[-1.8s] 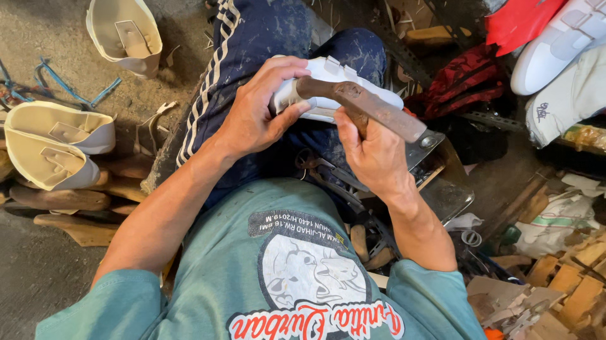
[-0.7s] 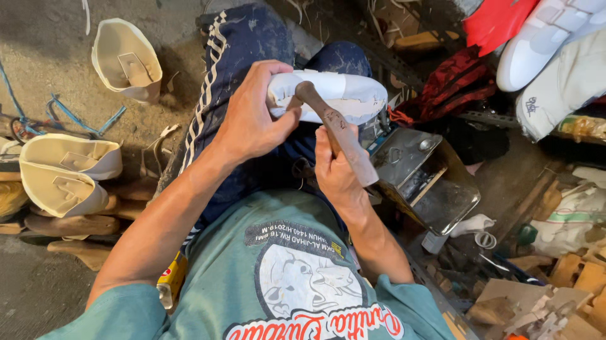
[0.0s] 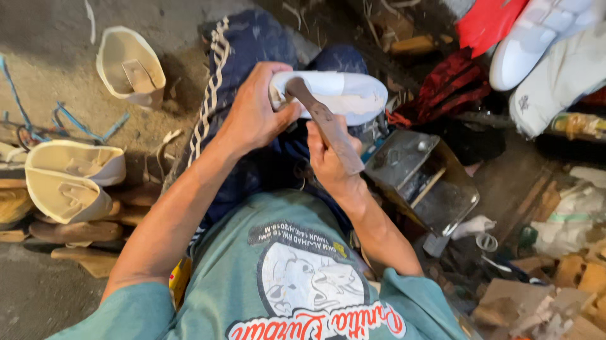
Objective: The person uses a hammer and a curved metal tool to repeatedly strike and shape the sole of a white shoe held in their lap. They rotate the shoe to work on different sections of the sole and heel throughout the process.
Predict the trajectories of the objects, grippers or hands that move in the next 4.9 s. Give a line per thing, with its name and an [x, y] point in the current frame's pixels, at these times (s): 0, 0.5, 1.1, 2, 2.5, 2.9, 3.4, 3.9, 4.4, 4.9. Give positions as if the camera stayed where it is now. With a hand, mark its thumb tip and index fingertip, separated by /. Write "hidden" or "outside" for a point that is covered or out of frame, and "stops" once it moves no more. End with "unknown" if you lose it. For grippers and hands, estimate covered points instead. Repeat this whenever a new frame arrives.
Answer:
white strap shoe: [329, 95] [324, 96] [286, 90] [281, 84] [293, 136] [298, 93] [314, 91] [287, 91] [291, 97] [301, 107]
wooden-handled cobbler's hammer: [326, 123] [339, 124] [353, 116] [327, 99] [357, 107] [439, 194] [326, 121] [486, 8] [475, 45] [475, 45]
dark metal lasting pincers: [319, 180] [319, 180] [319, 180] [319, 180] [319, 180] [319, 180] [319, 180] [319, 180] [324, 175] [335, 173]
left hand: [295, 106]/[289, 72] [295, 111]/[287, 72] [285, 109]/[271, 61] [273, 108]/[262, 54] [284, 154]/[275, 123] [287, 117]/[263, 71] [291, 121]/[274, 84] [254, 84]/[243, 25] [293, 103]/[275, 39] [287, 122]/[276, 46]
right hand: [312, 128]/[318, 123] [322, 129]/[330, 118] [338, 133]/[339, 139] [304, 110]/[315, 92] [339, 120]/[334, 124] [341, 155]/[342, 151] [313, 133]/[312, 107] [468, 28]/[478, 13] [328, 182]/[339, 174] [328, 173]/[310, 175]

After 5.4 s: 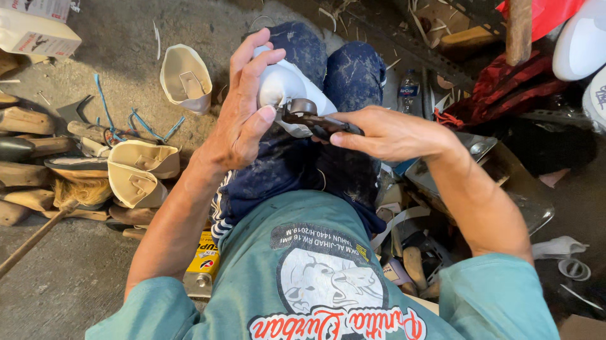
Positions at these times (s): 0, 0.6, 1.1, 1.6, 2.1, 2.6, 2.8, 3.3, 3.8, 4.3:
white strap shoe: [292, 93] [287, 92] [284, 97] [289, 96] [310, 104] [284, 98] [278, 94] [285, 92] [286, 94] [306, 110]
dark metal lasting pincers: [317, 121] [334, 119] [326, 144] [325, 119] [353, 136] [330, 152] [358, 148] [311, 136] [326, 123] [355, 143]
left hand: [268, 112]/[281, 55] [275, 107]/[285, 58] [279, 103]/[264, 56] [276, 123]/[285, 67] [304, 122]/[324, 86] [275, 109]/[290, 74] [284, 114]/[272, 60] [256, 104]/[279, 64] [271, 105]/[282, 69] [298, 126]/[320, 94]
right hand: [332, 141]/[319, 140] [355, 140]/[345, 123] [336, 159]/[350, 160] [342, 137]/[329, 129] [405, 146]/[400, 136] [347, 168]/[341, 139] [362, 161]/[345, 147] [321, 157]/[314, 155] [341, 141]/[353, 150] [391, 163]/[390, 136]

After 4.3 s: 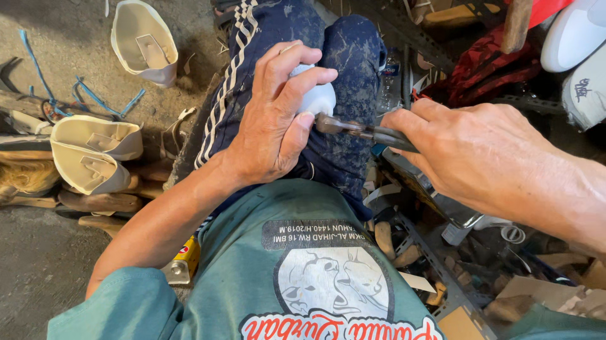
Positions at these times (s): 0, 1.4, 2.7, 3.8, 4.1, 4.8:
white strap shoe: [314, 94] [300, 81] [290, 90] [293, 91] [298, 88] [297, 93]
dark metal lasting pincers: [362, 131] [310, 130] [337, 130] [328, 129] [332, 133] [322, 153]
left hand: [306, 114]/[330, 75] [278, 84]/[297, 47] [289, 102]/[302, 69] [291, 103]/[304, 77] [296, 106]/[309, 83] [305, 111]/[316, 90]
right hand: [397, 154]/[396, 124] [319, 154]/[306, 133] [370, 141]/[354, 121] [336, 142]/[334, 149] [351, 151]/[337, 132] [336, 168]/[335, 152]

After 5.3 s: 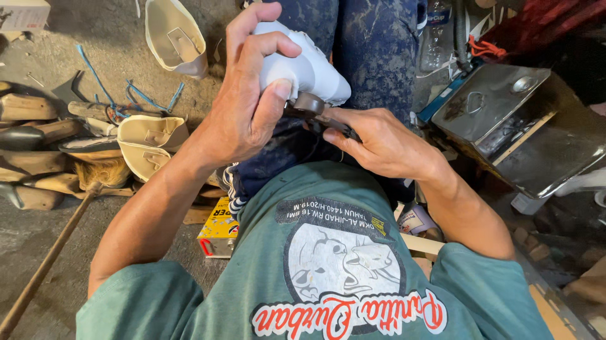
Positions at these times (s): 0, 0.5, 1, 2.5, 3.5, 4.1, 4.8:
white strap shoe: [303, 71] [292, 69] [302, 46] [313, 65] [369, 60] [350, 64] [306, 94]
dark metal lasting pincers: [320, 115] [402, 77] [320, 97] [361, 136] [406, 127] [415, 168] [382, 171]
left hand: [284, 82]/[291, 51] [251, 59]/[261, 30] [272, 48]/[283, 10] [272, 29]/outside [375, 86]/[391, 22] [370, 82]/[353, 1] [292, 29]/[325, 15]
right hand: [328, 136]/[312, 119] [399, 93]/[385, 90] [327, 120]/[307, 115] [364, 158]/[366, 157] [407, 155]/[406, 122] [414, 189]/[389, 167] outside

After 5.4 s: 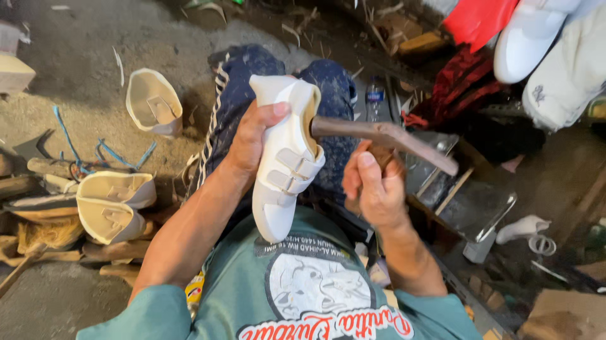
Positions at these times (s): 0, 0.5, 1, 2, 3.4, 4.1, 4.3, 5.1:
white strap shoe: [282, 156] [299, 125] [300, 140] [279, 151] [150, 110] [254, 116] [260, 117] [296, 155]
wooden-handled cobbler's hammer: [383, 137] [468, 10] [458, 30] stops
dark metal lasting pincers: [339, 213] [339, 213] [339, 213] [346, 213] [316, 187] [291, 168] [276, 157] [332, 211]
left hand: [291, 100]/[294, 88] [316, 110]/[305, 76] [310, 91]/[296, 71] [255, 99]/[245, 64] [140, 105]/[87, 32] [232, 59]/[231, 40] [240, 65]/[242, 37] [293, 122]/[301, 93]
right hand: [362, 153]/[352, 190] [460, 6]/outside [345, 114]/[345, 92] [339, 211]/[346, 209] [321, 198]/[333, 196] [291, 190]/[277, 171] [284, 182]/[258, 162] [331, 228]/[321, 224]

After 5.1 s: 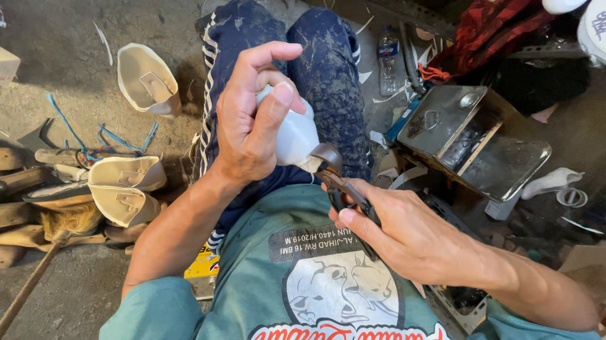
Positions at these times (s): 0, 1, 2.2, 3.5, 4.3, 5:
white strap shoe: [294, 130] [240, 97] [257, 95] [270, 98] [269, 99] [269, 106]
dark metal lasting pincers: [343, 191] [297, 162] [289, 131] [289, 135] [287, 148] [272, 157]
left hand: [285, 89]/[293, 51] [223, 109]/[231, 70] [242, 113]/[251, 82] [256, 114]/[261, 88] [263, 112]/[266, 87] [253, 117]/[257, 92]
right hand: [342, 211]/[331, 206] [296, 173]/[298, 172] [295, 144]/[284, 138] [295, 150]/[298, 152] [291, 157]/[294, 152] [266, 164]/[276, 177]

